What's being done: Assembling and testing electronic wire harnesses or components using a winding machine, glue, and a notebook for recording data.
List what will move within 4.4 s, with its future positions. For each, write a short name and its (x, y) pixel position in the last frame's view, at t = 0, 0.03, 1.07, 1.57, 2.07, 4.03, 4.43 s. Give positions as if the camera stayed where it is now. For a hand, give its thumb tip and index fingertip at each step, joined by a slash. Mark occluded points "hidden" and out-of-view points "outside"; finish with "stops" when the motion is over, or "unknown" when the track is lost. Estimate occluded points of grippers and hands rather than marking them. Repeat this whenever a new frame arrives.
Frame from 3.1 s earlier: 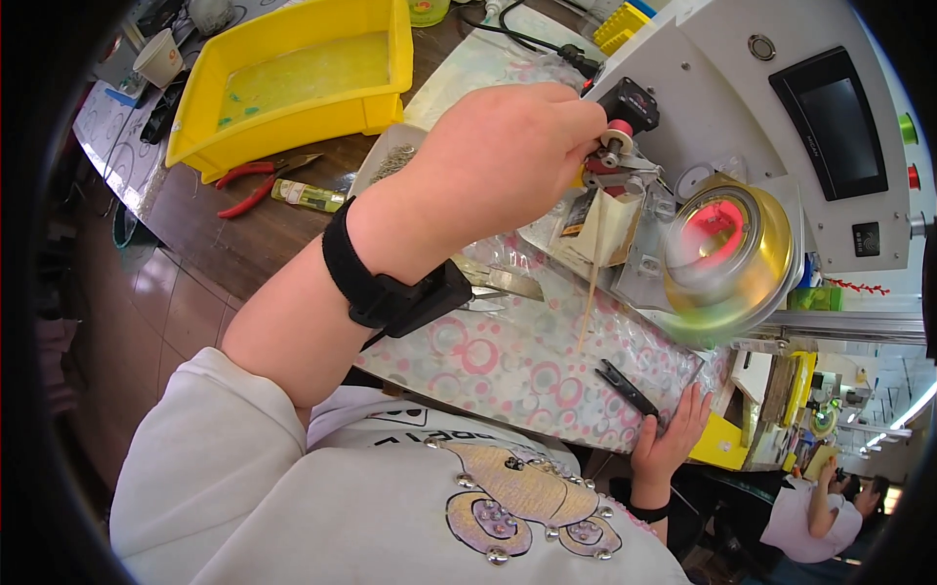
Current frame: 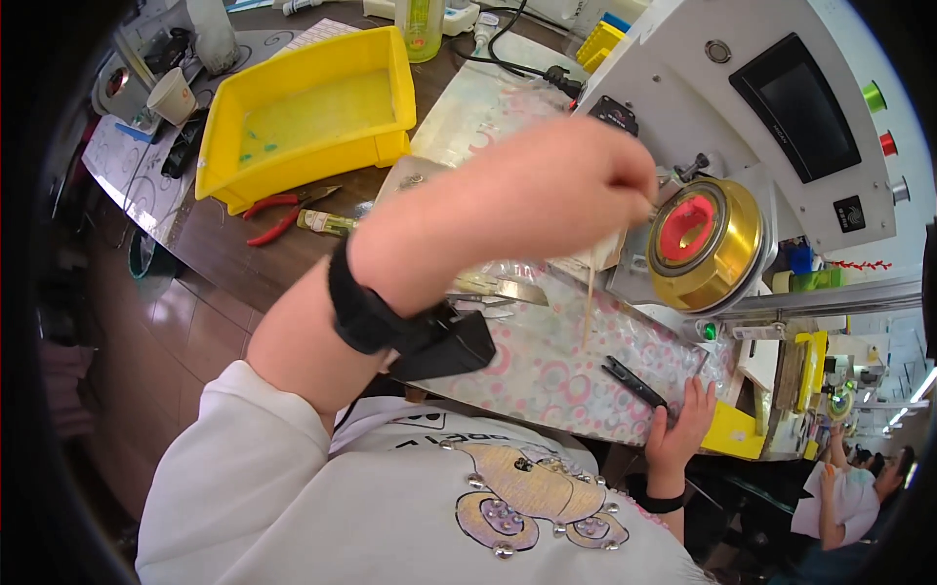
black thread snips: (635, 385) (635, 385) (768, 433) (844, 398) (767, 281) (774, 382) (663, 367)
left hand: (619, 204)/(623, 210) (631, 226)/(633, 231) (583, 252)/(599, 252) (579, 272)/(589, 260) (590, 281)/(591, 266) (578, 235)/(588, 226) (343, 39)/(338, 25)
right hand: (662, 409)/(691, 383) (662, 409)/(691, 383) (741, 409)/(758, 404) (866, 401)/(877, 371) (836, 278)/(826, 237) (694, 384)/(710, 372) (690, 378)/(688, 373)

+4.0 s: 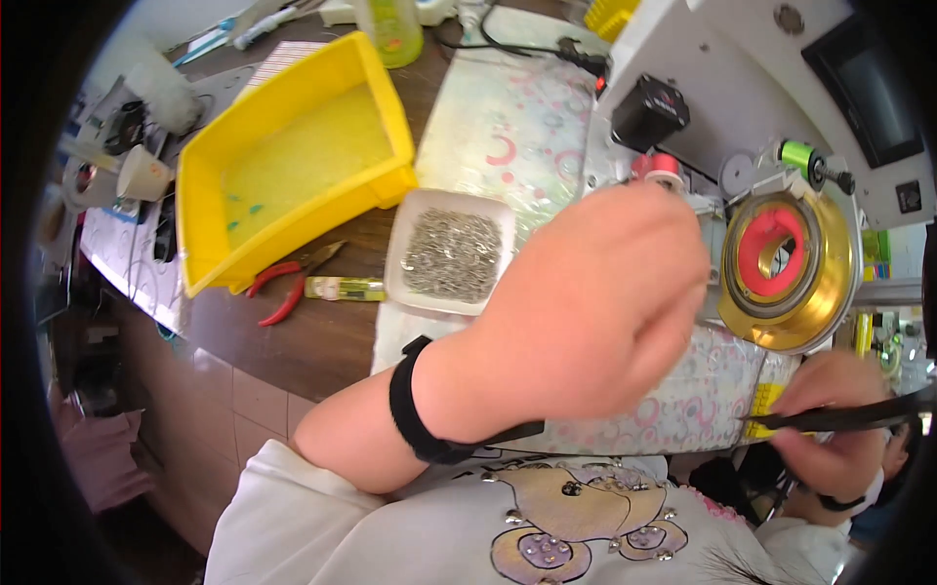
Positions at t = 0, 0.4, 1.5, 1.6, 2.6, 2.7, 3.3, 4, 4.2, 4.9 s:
black thread snips: (842, 417) (721, 359) stops
white glue bottle with teal needle tip: hidden hidden hidden hidden hidden hidden (876, 286) (907, 421) (854, 372) (845, 369)
metal hook wrapped with green thread: hidden hidden (679, 203) (677, 203) (690, 222) (689, 253) (688, 258) (688, 264) (697, 263) (704, 265)
left hand: (642, 291)/(654, 279) (276, 81)/(267, 64) (599, 206)/(585, 219) (600, 206)/(585, 218) (675, 213)/(679, 203) (672, 241)/(680, 237) (620, 244)/(636, 245) (660, 263)/(668, 264) (664, 261)/(674, 263) (672, 266)/(680, 264)
right hand: (763, 418)/(781, 406) (749, 371)/(747, 366) (704, 208)/(689, 212) (703, 206)/(689, 211) (696, 218)/(681, 221) (700, 249)/(684, 251) (882, 324)/(888, 322) unknown

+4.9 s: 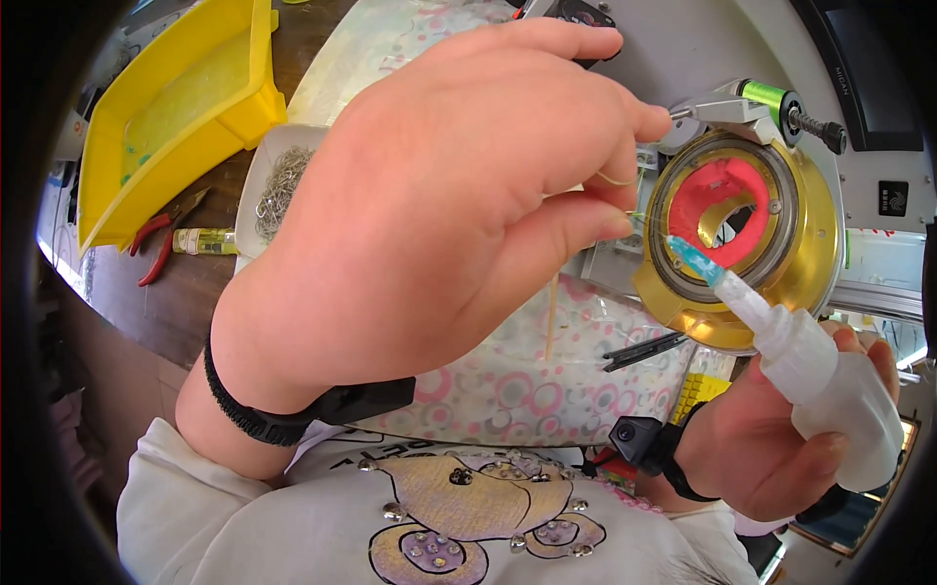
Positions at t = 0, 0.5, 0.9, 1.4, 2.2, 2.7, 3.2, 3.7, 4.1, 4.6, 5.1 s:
white glue bottle with teal needle tip: (827, 392) (839, 407) (691, 441) (617, 402) (620, 405) stops
metal hook wrapped with green thread: (627, 208) (626, 208) (566, 171) (545, 149) hidden hidden hidden hidden hidden hidden hidden
left hand: (576, 205)/(585, 200) (572, 208)/(590, 203) (549, 165)/(541, 169) (518, 141)/(523, 147) (607, 156)/(614, 122) (511, 92)/(526, 90) (438, 70)/(461, 75) (444, 76)/(470, 78) (512, 131)/(553, 100) (616, 176)/(626, 143) (608, 200)/(630, 157)
right hand: (834, 447)/(883, 342) (833, 490)/(887, 379) (648, 444)/(653, 428) (569, 431)/(575, 394) (675, 447)/(690, 450) (711, 390)/(728, 377) (738, 358)/(748, 329) (738, 367)/(755, 338) (796, 419)/(765, 441) (814, 424)/(775, 447) outside

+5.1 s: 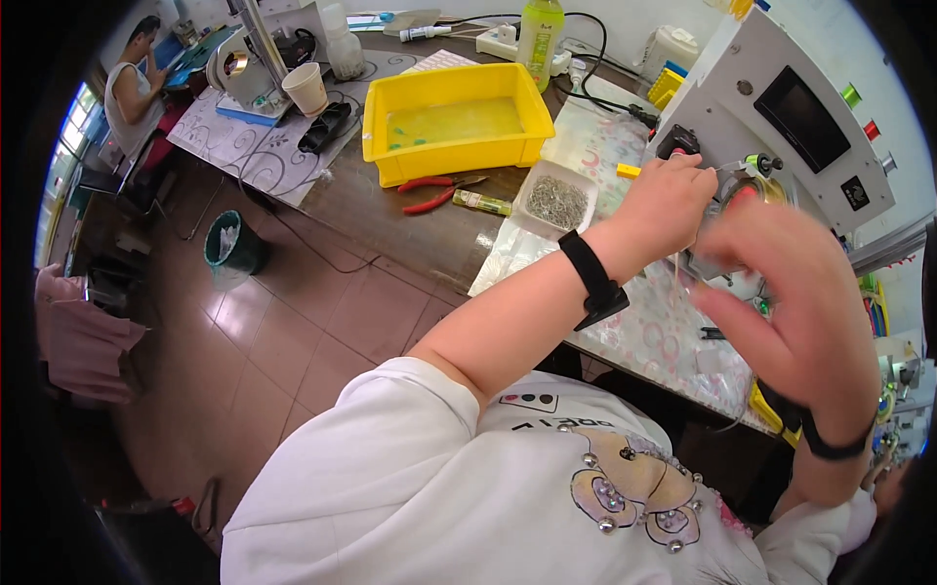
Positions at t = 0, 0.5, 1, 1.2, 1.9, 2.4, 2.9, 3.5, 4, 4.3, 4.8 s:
white glue bottle with teal needle tip: (718, 363) (718, 363) (718, 363) (718, 363) (718, 363) (718, 363) (718, 363) (718, 363) (718, 363) (713, 368) (842, 340)
yellow-green lighter: (482, 202) (474, 177) (467, 152) (674, 51) (813, 368) (759, 377) (753, 381) (752, 383) (746, 336) stops
left hand: (705, 205)/(711, 188) (725, 227)/(721, 182) (728, 223)/(727, 189) (707, 198)/(722, 178) (680, 181)/(685, 180) (674, 170)/(678, 165) (681, 173)/(685, 166) (686, 177)/(689, 172) (686, 179)/(687, 176) (692, 189)/(697, 187) (689, 195)/(696, 194)
right hand: (718, 301)/(729, 264) (490, 197)/(489, 195) (483, 157)/(484, 144) (697, 60)/(702, 40) (814, 369)/(803, 355) (777, 371)/(756, 371) (753, 380)/(762, 376) (752, 380)/(762, 378) (743, 379)/(759, 341) (701, 381)/(716, 360) (845, 350)/(855, 337)

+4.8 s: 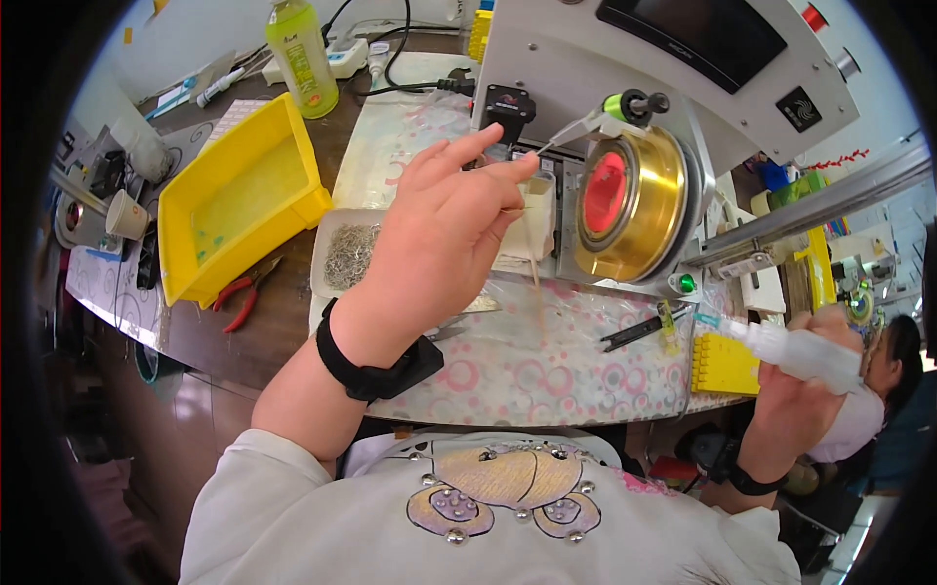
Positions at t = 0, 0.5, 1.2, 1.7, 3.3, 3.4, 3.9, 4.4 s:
white glue bottle with teal needle tip: (798, 352) (709, 212) (716, 220) (722, 224) (887, 352) (882, 326) (824, 212) (819, 210)
left hand: (499, 204)/(506, 203) (504, 214)/(507, 211) (510, 210)/(515, 205) (514, 216)/(520, 207) (475, 213)/(485, 209) (468, 206)/(474, 211) (477, 195)/(480, 193) (483, 186)/(491, 185)
right hand: (802, 361)/(818, 324) (732, 247)/(737, 171) (794, 260)/(759, 191) (800, 257)/(763, 198) (894, 351)/(902, 340) (882, 314)/(896, 320) (831, 215)/(838, 218) (667, 349)/(664, 321)

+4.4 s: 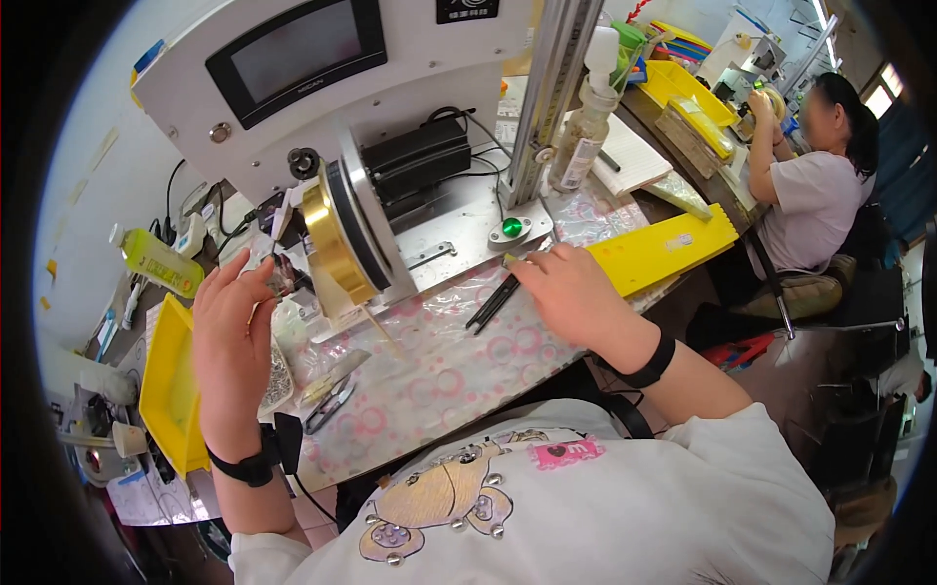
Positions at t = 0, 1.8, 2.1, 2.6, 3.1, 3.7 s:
black thread snips: (498, 300) (328, 299) (307, 279) (339, 231) (304, 256) (260, 285)
left hand: (263, 299)/(262, 297) (277, 300)/(273, 297) stops
right hand: (544, 292)/(520, 272) (357, 338)/(334, 297) (339, 315)/(312, 276) (331, 221)/(353, 158) (349, 284)/(297, 237) (306, 322)/(255, 293)

